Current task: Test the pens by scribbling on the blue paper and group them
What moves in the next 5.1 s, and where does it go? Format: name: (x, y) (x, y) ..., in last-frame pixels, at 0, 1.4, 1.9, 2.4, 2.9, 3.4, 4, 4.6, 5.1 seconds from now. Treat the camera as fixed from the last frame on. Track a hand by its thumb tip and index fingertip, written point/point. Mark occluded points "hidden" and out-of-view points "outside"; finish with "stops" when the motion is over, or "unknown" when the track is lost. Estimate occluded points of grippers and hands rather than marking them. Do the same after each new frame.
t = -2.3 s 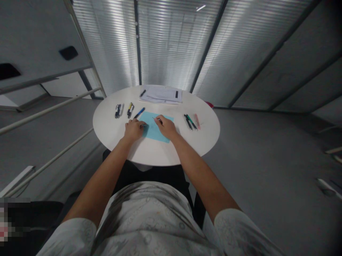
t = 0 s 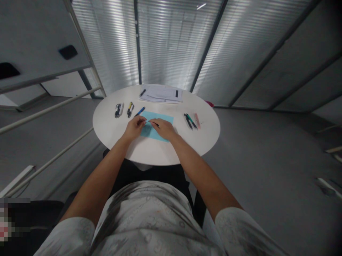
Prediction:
left hand: (146, 123)/(146, 122) (146, 123)/(146, 123) (148, 123)/(146, 125) (148, 125)/(147, 126) (146, 123)/(146, 125) (143, 126)/(145, 125) (145, 128)/(148, 125) (149, 130)/(153, 127) (149, 125)/(148, 127)
right hand: (151, 124)/(148, 123) (150, 125)/(148, 125) (149, 126)/(148, 125) (149, 127)/(150, 126) (150, 125)/(147, 125) (152, 124)/(151, 124) (152, 124)/(151, 124) (156, 121)/(156, 121) (152, 124)/(151, 123)

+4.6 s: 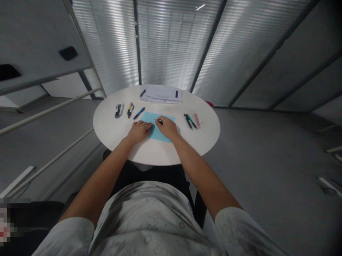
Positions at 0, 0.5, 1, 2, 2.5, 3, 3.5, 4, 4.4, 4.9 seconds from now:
green pen with black grip: (160, 122) (157, 124) (155, 126) (154, 127) (154, 126) stops
left hand: (150, 130)/(154, 128) (149, 126)/(148, 127) (148, 126)/(147, 124) (149, 127)/(149, 128) (149, 126)/(148, 129) (148, 126)/(147, 126) stops
right hand: (156, 121)/(156, 121) (153, 125)/(151, 123) (151, 126)/(149, 127) (154, 129)/(152, 127) (156, 127)/(152, 127) (151, 126)/(148, 125) (156, 127)/(152, 125) (153, 128)/(151, 126) (152, 127)/(153, 127) (154, 127)/(154, 126)

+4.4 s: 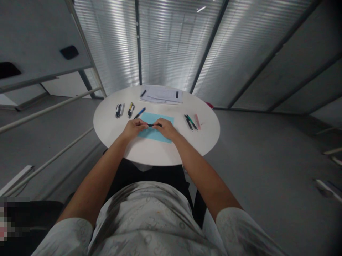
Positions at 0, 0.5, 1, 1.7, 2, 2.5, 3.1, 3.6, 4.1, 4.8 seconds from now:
green pen with black grip: (153, 125) (153, 125) (152, 124) (152, 122) (153, 121) (154, 120) (154, 119) (154, 120) (159, 119) (169, 115)
left hand: (149, 127)/(147, 126) (149, 126)/(146, 125) (147, 123)/(145, 124) (146, 121)/(142, 123) (146, 121)/(142, 122) (146, 123)/(144, 123) (146, 122)/(142, 122) (146, 122)/(143, 123) (153, 129)/(147, 128) (146, 126)/(147, 125)
right hand: (152, 127)/(153, 128) (154, 127)/(154, 127) (154, 124)/(155, 127) (157, 119)/(159, 120) (157, 116)/(161, 118) (160, 112)/(163, 120) (162, 112)/(164, 123) (160, 116)/(162, 116) (168, 105)/(160, 114) (184, 105)/(171, 113)

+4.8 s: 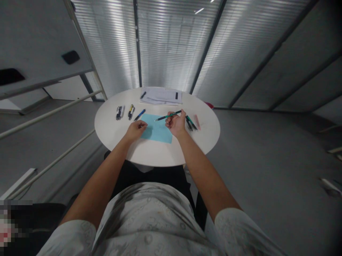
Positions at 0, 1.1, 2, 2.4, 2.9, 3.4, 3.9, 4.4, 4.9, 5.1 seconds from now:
green pen with black grip: (168, 116) (170, 112) (167, 121) (173, 118) (175, 117) (177, 117) (178, 116) (179, 118) (182, 118) (183, 119)
right hand: (183, 106)/(170, 114) (178, 102)/(171, 112) (162, 121)/(160, 127) (168, 117)/(168, 113) (171, 112)/(176, 107) unknown

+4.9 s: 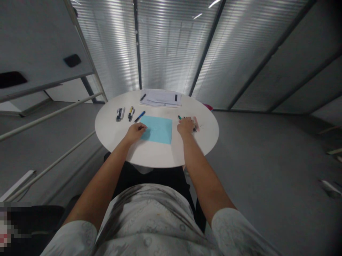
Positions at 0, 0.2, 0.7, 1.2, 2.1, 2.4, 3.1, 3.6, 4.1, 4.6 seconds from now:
white pen with black grip: (132, 114) (132, 114) (132, 114) (133, 113) (144, 106) (157, 117) (156, 121) stops
left hand: (146, 130)/(146, 129) (146, 129)/(147, 128) (134, 118)/(135, 114) (133, 123)/(133, 122) (130, 108)/(130, 108) (146, 116)/(144, 117) (145, 120)/(144, 121) stops
right hand: (183, 124)/(180, 123) (183, 123)/(180, 122) (169, 125)/(164, 126) (168, 126)/(163, 128) (169, 123)/(164, 120) (168, 121)/(165, 119) (167, 119)/(166, 119) stops

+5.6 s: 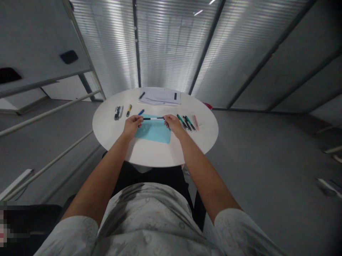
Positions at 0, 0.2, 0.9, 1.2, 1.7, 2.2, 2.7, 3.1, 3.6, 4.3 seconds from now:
right hand: (163, 117)/(164, 119) (163, 116)/(164, 119) (162, 118)/(163, 118) (162, 117)/(163, 120) (163, 119)/(162, 119) (162, 120)/(163, 118) (161, 120)/(163, 118) (161, 121)/(162, 118) (160, 119)/(160, 121) (160, 124)/(160, 123)

